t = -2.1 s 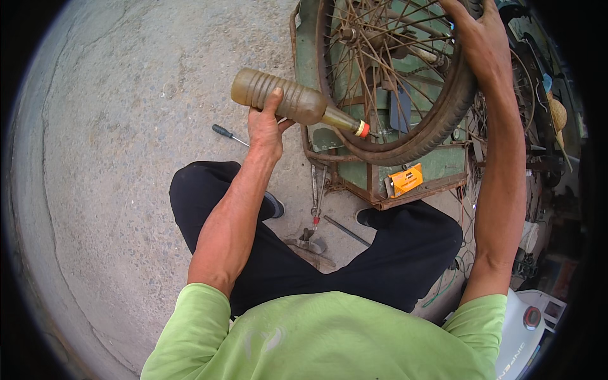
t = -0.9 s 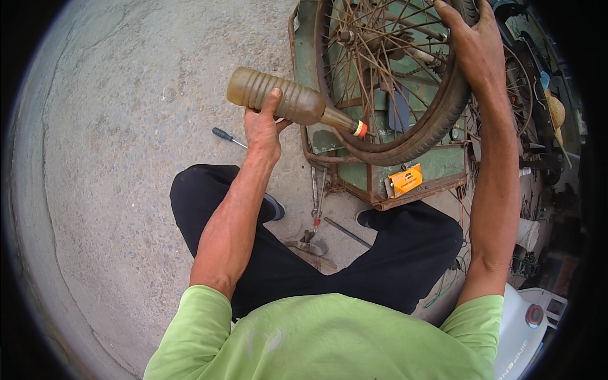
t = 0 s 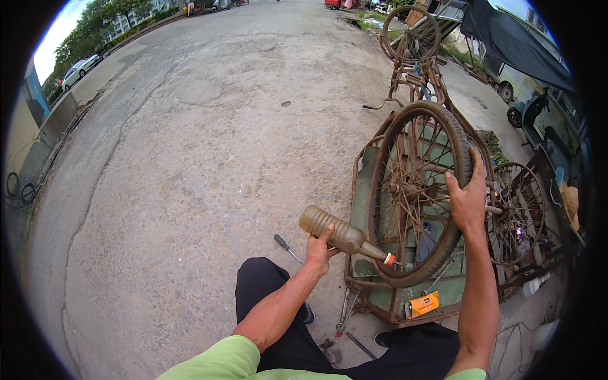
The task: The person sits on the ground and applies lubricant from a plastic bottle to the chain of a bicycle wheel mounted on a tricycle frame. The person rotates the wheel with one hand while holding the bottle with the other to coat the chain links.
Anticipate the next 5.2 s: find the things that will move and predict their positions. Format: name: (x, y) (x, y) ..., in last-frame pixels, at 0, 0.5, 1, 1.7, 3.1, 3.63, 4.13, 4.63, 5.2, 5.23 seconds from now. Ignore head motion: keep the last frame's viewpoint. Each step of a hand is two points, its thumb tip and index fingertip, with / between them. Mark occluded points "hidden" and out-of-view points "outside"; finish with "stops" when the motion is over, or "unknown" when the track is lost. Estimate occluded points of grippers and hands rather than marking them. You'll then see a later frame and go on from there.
right hand: (451, 176)/(473, 149) (452, 185)/(476, 157) (452, 185)/(475, 157) (453, 186)/(476, 158) (450, 180)/(475, 154) (454, 181)/(478, 157) (453, 189)/(478, 162) (453, 191)/(479, 164) (446, 207)/(477, 183) (446, 209)/(477, 185)

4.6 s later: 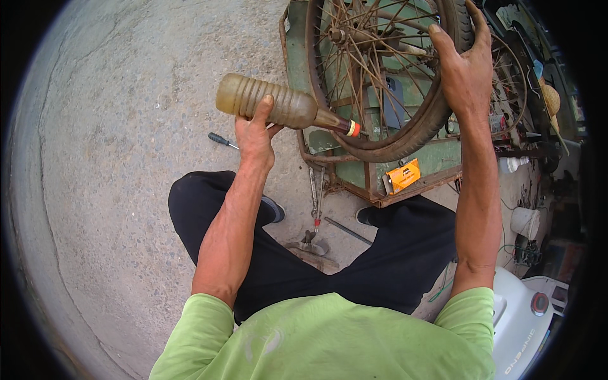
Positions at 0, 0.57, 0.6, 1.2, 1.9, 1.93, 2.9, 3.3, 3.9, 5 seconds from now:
plastic oil bottle with red cap: (281, 104) (274, 109) (274, 109) (279, 106) (277, 107) (277, 107) (278, 107) (281, 107) (266, 111) (283, 104)
left hand: (267, 97)/(261, 94) (256, 100)/(257, 101) (257, 100)/(257, 101) (269, 100)/(256, 95) (264, 101)/(255, 97) (262, 101)/(254, 98) (267, 99)/(256, 99) (271, 99)/(258, 98) (252, 103)/(245, 104) (276, 97)/(260, 93)
right hand: (442, 31)/(475, 6) (433, 52)/(474, 29) (433, 55)/(474, 31) (432, 60)/(474, 37) (434, 56)/(474, 32) (434, 55)/(473, 31) (435, 51)/(473, 29) (436, 54)/(473, 30) (433, 67)/(474, 45) (439, 12)/(473, 0)

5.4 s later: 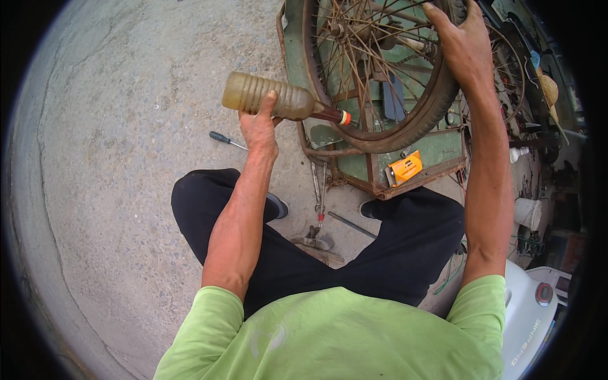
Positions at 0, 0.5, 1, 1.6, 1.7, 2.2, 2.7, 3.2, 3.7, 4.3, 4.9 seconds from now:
plastic oil bottle with red cap: (281, 99) (277, 101) (282, 101) (277, 100) (276, 100) (275, 97) (268, 94) (277, 94) (275, 92) (272, 91) (267, 91)
spoked wheel with tire: (372, 36) (376, 36) (374, 36) (374, 36) (375, 36) (376, 32) (378, 28) (379, 31) (378, 32) (384, 32) (376, 32)
left hand: (274, 91)/(260, 88) (262, 94)/(257, 93) (271, 94)/(260, 91) (263, 92)/(256, 92) (259, 92)/(255, 91) (240, 93)/(254, 93) (233, 94)/(252, 94) (240, 91)/(260, 92) (234, 91)/(256, 92) (230, 91)/(252, 90) (227, 90)/(249, 90)
right hand: (440, 9)/outside (437, 2)/outside (437, 4)/outside (439, 9)/outside (439, 9)/outside (433, 20)/(458, 3) (414, 100)/(446, 80) (395, 132)/(417, 110) (391, 132)/(410, 115) (394, 140)/(412, 114) (378, 150)/(396, 130)

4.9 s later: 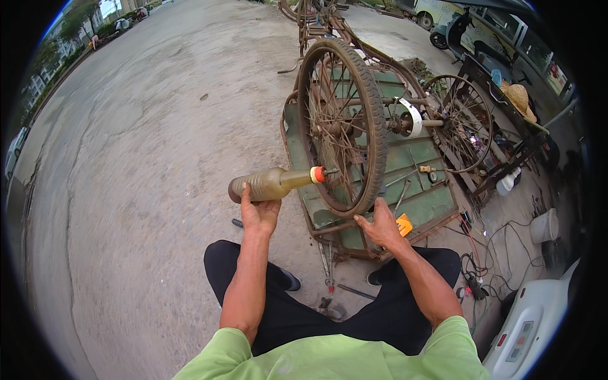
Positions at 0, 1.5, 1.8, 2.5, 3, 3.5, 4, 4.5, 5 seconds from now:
plastic oil bottle with red cap: (272, 184) (360, 198) (408, 183) (454, 224) (451, 217) (488, 206) (500, 200) (488, 174) (470, 173)
small folding stool: hidden hidden hidden (442, 272) (419, 283) (428, 331) (502, 294) (509, 253) (485, 251)
left hand: (244, 184)/(260, 184) (335, 208)/(341, 182) (394, 195)/(392, 174) (449, 200)/(439, 199) (445, 194)/(436, 202) (490, 177)/(476, 186) (498, 173)/(485, 185) (482, 151)/(472, 163) (466, 159)/(452, 166)
right hand: (358, 217)/(373, 198) (432, 252)/(430, 238) (459, 308)/(455, 307) (361, 365)/(358, 367) (365, 379)/outside outside (443, 363)/(442, 370) (469, 324)/(469, 327) (483, 299)/(483, 301)

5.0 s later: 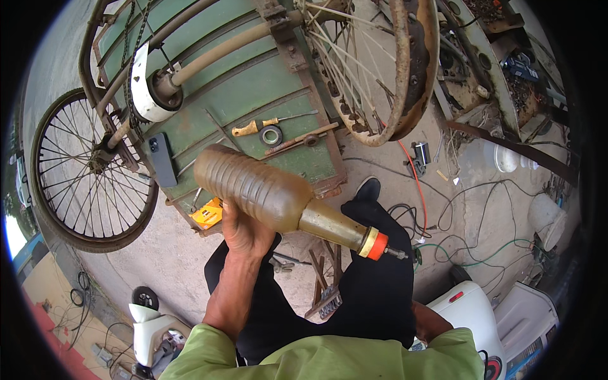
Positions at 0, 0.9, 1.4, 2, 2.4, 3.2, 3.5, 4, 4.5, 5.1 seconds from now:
plastic oil bottle with red cap: (280, 199) (244, 202) (224, 180) (218, 193) (228, 162) (262, 127) (270, 124) (272, 121) stops
rusty spoked wheel without tire: (371, 47) (371, 47) (371, 47) (339, 39) (326, 64) (344, 50) (346, 44) (330, 37) (308, 31) (310, 36)
small folding stool: (325, 285) (302, 269) (306, 242) stops
left hand: (220, 206)/(245, 169) (195, 208)/(216, 175) (185, 199)/(200, 169) (186, 212)/(199, 185) (191, 184)/(205, 157) (234, 140)/(241, 123) (248, 135)/(249, 119) (258, 132)/(252, 116) (264, 125)/(260, 114) (258, 127)/(258, 115)
right hand: (370, 291)/(374, 289) (381, 260)/(385, 256) (421, 186)/(425, 177) (360, 122)/(378, 109) (390, 124)/(407, 98) (428, 88)/(405, 58) (432, 76)/(409, 46) (431, 78)/(410, 52) (418, 79)/(400, 59) (417, 79)/(397, 61)

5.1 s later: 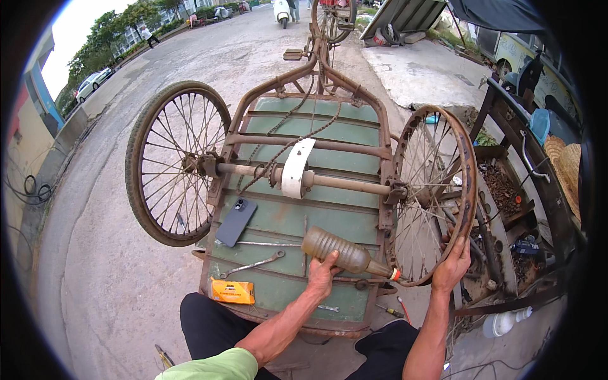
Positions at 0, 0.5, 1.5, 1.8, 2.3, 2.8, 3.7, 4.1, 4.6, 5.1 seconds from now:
rusty spoked wheel without tire: (430, 195) (436, 207) (432, 208) (430, 208) (429, 205) (431, 196) (435, 210) stops
left hand: (334, 252)/(333, 246) (317, 247)/(321, 243) (341, 252)/(332, 242) (340, 253)/(332, 242) (338, 251)/(331, 242) (331, 253)/(328, 247) (333, 254)/(325, 245) (336, 255)/(326, 242) (320, 255)/(319, 250) (329, 257)/(326, 250)
right hand: (463, 237)/(452, 230) (463, 235)/(453, 227) (467, 236)/(455, 227) (466, 236)/(455, 227) (467, 235)/(457, 225) (464, 240)/(457, 228) (466, 228)/(455, 221) (467, 227)/(452, 227) (464, 235)/(470, 215) (449, 233)/(468, 218)

